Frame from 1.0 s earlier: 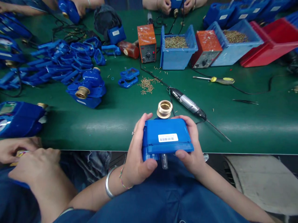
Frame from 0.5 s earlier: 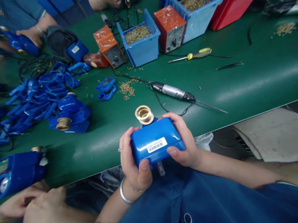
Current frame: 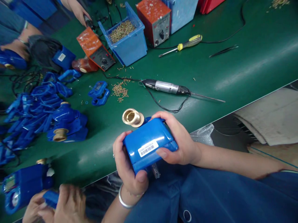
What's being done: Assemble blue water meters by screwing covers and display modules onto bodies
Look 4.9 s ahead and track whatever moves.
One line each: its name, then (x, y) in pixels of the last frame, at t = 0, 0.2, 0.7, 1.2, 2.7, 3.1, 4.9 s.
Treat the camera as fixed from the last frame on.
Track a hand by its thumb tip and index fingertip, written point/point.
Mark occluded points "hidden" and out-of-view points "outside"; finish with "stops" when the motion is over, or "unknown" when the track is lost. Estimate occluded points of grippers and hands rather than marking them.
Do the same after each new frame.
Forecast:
blue water meter with brass fittings: (147, 142) (147, 148) (148, 155) (133, 139) (129, 133) (127, 129) (111, 189)
left hand: (150, 168)/(126, 133) (156, 175)/(126, 136) (158, 181)/(133, 148) unknown
right hand: (153, 156)/(152, 120) (153, 178)/(148, 124) (152, 181)/(147, 141) (124, 144)/(130, 116) (113, 113)/(121, 118) (117, 110)/(123, 114) (114, 214)/(110, 170)

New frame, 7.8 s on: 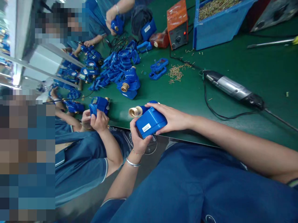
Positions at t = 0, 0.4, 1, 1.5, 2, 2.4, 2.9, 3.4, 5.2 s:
blue water meter with brass fittings: (150, 121) (141, 116) (152, 105) (157, 104) (160, 105) (160, 103) (154, 104) (155, 104) (180, 99)
left hand: (153, 137)/(138, 118) (143, 133)/(132, 116) (150, 113)/(142, 101) (161, 114)/(149, 99) (166, 119)/(155, 98) (164, 117)/(155, 96) (150, 110)/(144, 99) (147, 101)/(150, 95) (185, 118)/(172, 94)
right hand: (155, 135)/(147, 106) (141, 132)/(137, 109) (151, 119)/(145, 105) (160, 118)/(155, 102) (161, 114)/(156, 102) (160, 111)/(155, 101) (157, 117)/(154, 101) (157, 116)/(155, 98) unknown

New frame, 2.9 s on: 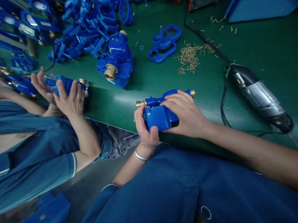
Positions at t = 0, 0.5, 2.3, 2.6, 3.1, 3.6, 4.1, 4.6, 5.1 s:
blue water meter with brass fittings: (161, 113) (167, 109) (216, 121) (181, 96) (171, 96) (174, 100) (175, 100) (176, 113) (179, 118)
left hand: (156, 127)/(146, 103) (155, 117)/(156, 100) (212, 153)/(201, 115) (188, 129)/(174, 105) (185, 120)/(185, 111) (176, 125)/(189, 103) (174, 100)/(180, 92) (172, 132)/(178, 129) (189, 143)/(188, 127)

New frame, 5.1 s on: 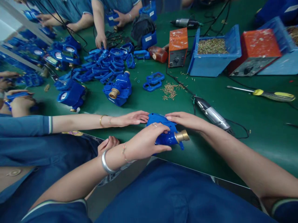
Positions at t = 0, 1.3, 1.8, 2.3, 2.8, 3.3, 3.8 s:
blue water meter with brass fittings: (164, 130) (149, 121) stops
silver and black electric screwdriver: (214, 116) (219, 109) outside outside outside outside hidden
right hand: (166, 119)/(162, 117) (218, 118)/(221, 110) outside unknown

